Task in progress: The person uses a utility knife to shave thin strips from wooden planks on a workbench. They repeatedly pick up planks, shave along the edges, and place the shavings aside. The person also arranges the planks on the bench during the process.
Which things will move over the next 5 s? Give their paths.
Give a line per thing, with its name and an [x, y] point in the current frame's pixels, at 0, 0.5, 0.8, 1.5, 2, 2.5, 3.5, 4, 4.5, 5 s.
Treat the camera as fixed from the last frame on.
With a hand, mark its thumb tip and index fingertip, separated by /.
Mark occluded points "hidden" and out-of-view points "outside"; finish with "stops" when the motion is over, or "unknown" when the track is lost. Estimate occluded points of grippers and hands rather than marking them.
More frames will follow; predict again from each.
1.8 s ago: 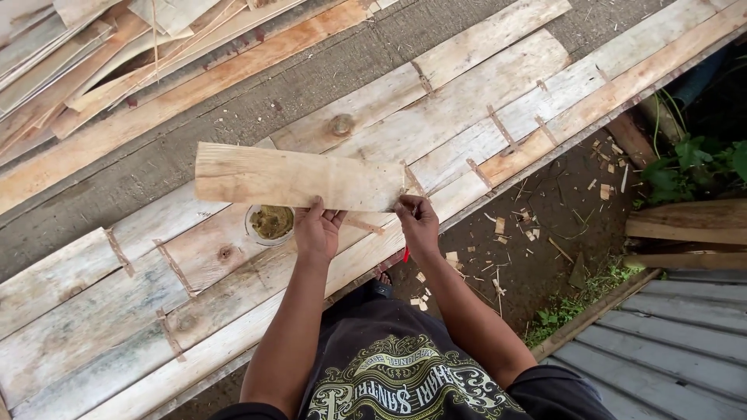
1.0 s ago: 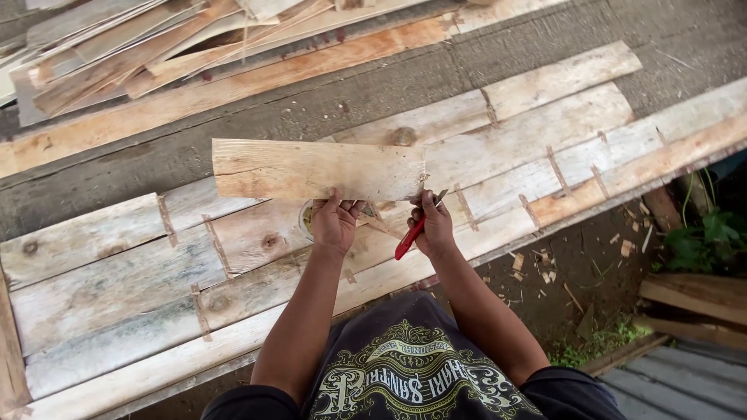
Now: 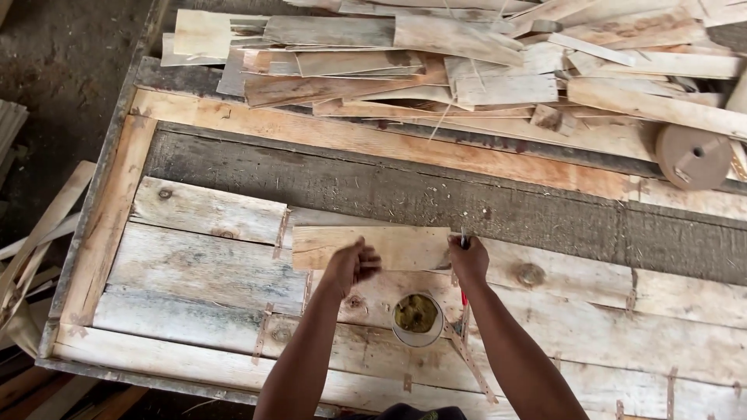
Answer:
red utility knife: [465, 275] [395, 130] [416, 113] [421, 116] [402, 119] [399, 183] [457, 298] [425, 282] [424, 312] [369, 305]
short grey veneer piece: hidden hidden hidden [285, 59] [297, 63] [348, 87] [340, 242] [312, 284] [313, 273] [294, 282]
pale veneer strip with orange end: hidden hidden hidden hidden [383, 85] [389, 131] [366, 252] [327, 271] [324, 278] [321, 270]
small olive-beige veneer piece: [356, 63] [356, 63] [352, 69] [355, 69] [352, 70] [353, 78] stops
left hand: [360, 235]/[373, 250] [308, 79]/[299, 81] [315, 70]/[300, 70] [327, 91]/[325, 90] [327, 84]/[322, 81] [346, 122]/[336, 128] [350, 258]/[344, 255] [281, 312]/[270, 319] [266, 315]/[248, 318] [239, 284]/[236, 277]
right hand: [450, 238]/[456, 243] [395, 85]/[408, 87] [401, 70]/[413, 67] [409, 69]/[419, 71] [397, 84]/[416, 82] [401, 149]/[416, 146] [427, 269]/[440, 256] [416, 290]/[422, 268] [394, 298]/[405, 274] [348, 274]/[373, 257]

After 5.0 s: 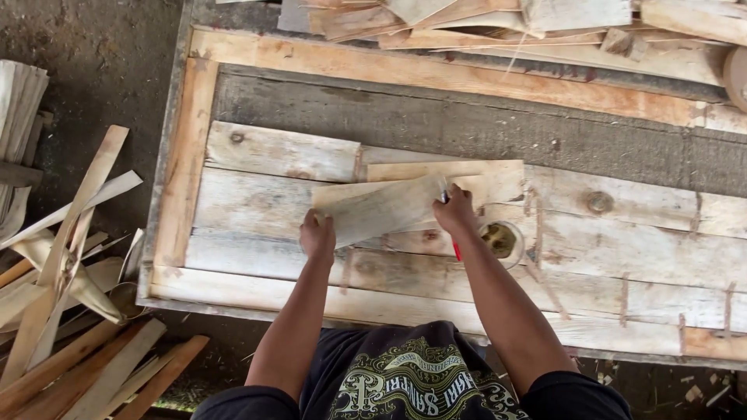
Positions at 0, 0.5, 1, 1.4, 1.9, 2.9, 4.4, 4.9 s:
red utility knife: [453, 231] [409, 206] [378, 133] [363, 124] [360, 125] [361, 126] [429, 120] [463, 103]
short grey veneer piece: [383, 210] [326, 171] [301, 99] [294, 89] [288, 96] [284, 91] [389, 28] outside
left hand: [327, 216]/[320, 212] [256, 173]/[249, 159] [231, 88]/[232, 81] [236, 82]/[233, 73] [232, 88]/[227, 77] [273, 106]/[257, 76] [332, 74]/[310, 37] [393, 90]/[392, 72]
right hand: [434, 201]/[452, 186] [396, 171]/[403, 167] [363, 99]/[370, 99] [345, 94]/[354, 91] [338, 97]/[347, 94] [341, 96]/[347, 92] [443, 80]/[448, 85] [481, 64]/[483, 65]

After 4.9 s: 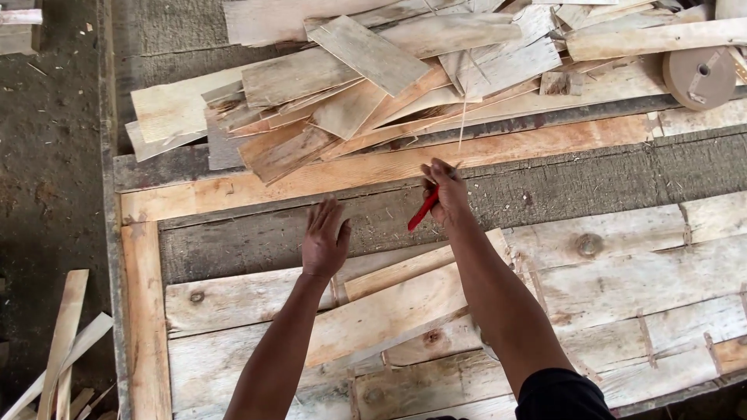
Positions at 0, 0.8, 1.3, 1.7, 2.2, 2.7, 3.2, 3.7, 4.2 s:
red utility knife: [427, 205] [485, 133] [490, 124] [507, 127] [519, 117] [552, 116] [534, 169] [470, 269] [413, 315]
long wide pale veneer sheet: [479, 113] [479, 113] [479, 113] [492, 115] [489, 112] [491, 123] [459, 168] [489, 239] [435, 256]
left hand: [351, 221]/[344, 203] [371, 132]/[371, 137] [371, 101]/[370, 109] [366, 102]/[368, 102] [383, 119]/[381, 118] [409, 125]/[401, 121] [350, 189]/[335, 201] [284, 304]/[275, 308] [249, 357]/[241, 356]
right hand: [433, 165]/[435, 161] [502, 102]/[506, 106] [483, 98]/[500, 69] [477, 121]/[474, 103] [486, 106]/[488, 107] [524, 103]/[522, 104] [483, 163]/[486, 163] [421, 271]/[416, 269] [368, 311]/[368, 305]

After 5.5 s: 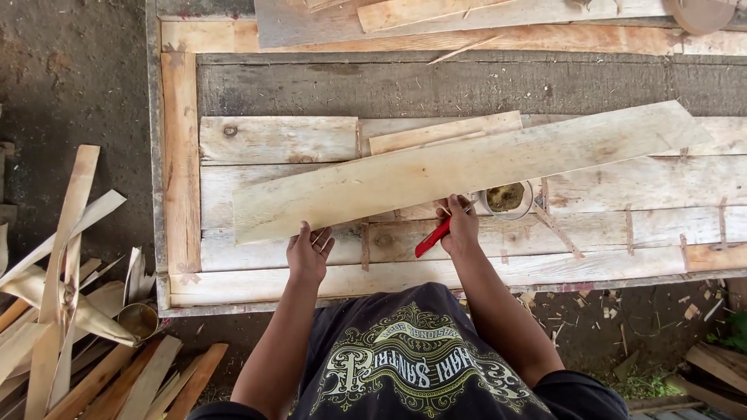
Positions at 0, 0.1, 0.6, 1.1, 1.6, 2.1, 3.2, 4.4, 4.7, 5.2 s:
red utility knife: [439, 232] [440, 231] [442, 181] [451, 128] [452, 90] [466, 47] [464, 49] [479, 43] [477, 59] [448, 120]
long wide pale veneer sheet: [461, 169] [459, 170] [444, 122] [444, 107] [444, 107] [444, 107] [444, 107] [442, 79] [442, 64] [422, 103]
long grey-pink veneer sheet: [467, 21] [467, 21] [467, 21] [467, 21] [467, 21] [463, 4] outside stops
left hand: [301, 222]/[307, 233] [301, 221]/[303, 230] [290, 166]/[291, 170] [312, 121]/[321, 131] [343, 67]/[355, 72] [335, 47]/[344, 50] [342, 19]/[341, 17] [343, 64]/[337, 57] [328, 68]/[325, 74] [329, 126]/[330, 116]
right hand: [452, 194]/[455, 198] [451, 193]/[457, 194] [457, 138]/[462, 139] [456, 86]/[459, 89] [459, 41]/[458, 54] outside/[483, 7] [465, 1]/[466, 8] [462, 58]/[470, 47] [460, 61]/[467, 56] [437, 126]/[445, 121]

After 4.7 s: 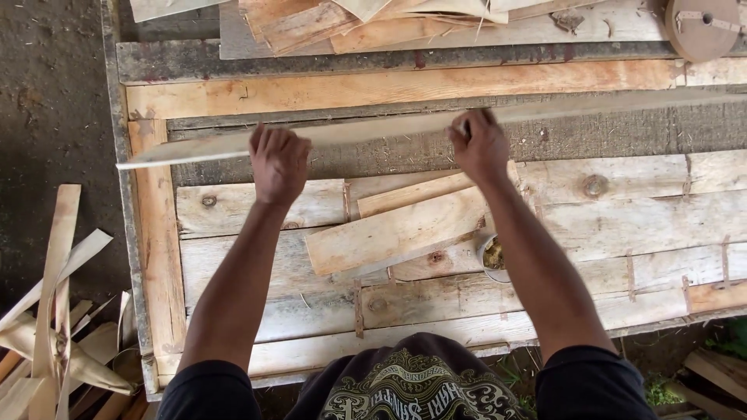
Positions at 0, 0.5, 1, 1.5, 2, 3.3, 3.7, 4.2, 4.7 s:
red utility knife: [469, 128] [441, 178] [451, 176] [453, 176] [453, 177] [450, 180] [451, 179] [451, 179] [449, 171]
long wide pale veneer sheet: [432, 124] [412, 153] [414, 140] stops
left hand: [307, 142]/[305, 149] [314, 189]/[314, 180] [312, 185]/[307, 180] [310, 185]/[302, 178] [307, 184]/[300, 177] [309, 185]/[301, 176] [308, 186]/[299, 177] [310, 178]/[297, 160] [312, 176]/[296, 155]
right hand: [451, 129]/[458, 126] [429, 184]/[437, 179] [429, 173]/[434, 168] [430, 171]/[432, 166] [428, 171]/[430, 167] [422, 169]/[424, 165] [423, 170]/[423, 166] [422, 169]/[425, 165] [421, 162]/[427, 159]

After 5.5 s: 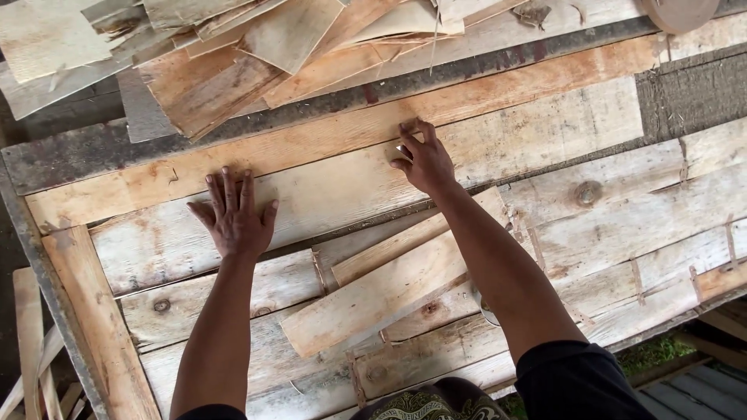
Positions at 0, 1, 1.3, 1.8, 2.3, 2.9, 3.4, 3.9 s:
long wide pale veneer sheet: [379, 181] [383, 182] [376, 180] [366, 184] [360, 183] [361, 186] [362, 184] [372, 183]
left hand: [273, 205]/[248, 170] [286, 215]/[252, 172] [285, 206]/[249, 171] [278, 203]/[237, 171] [261, 240]/[218, 201] [273, 253]/[233, 217] stops

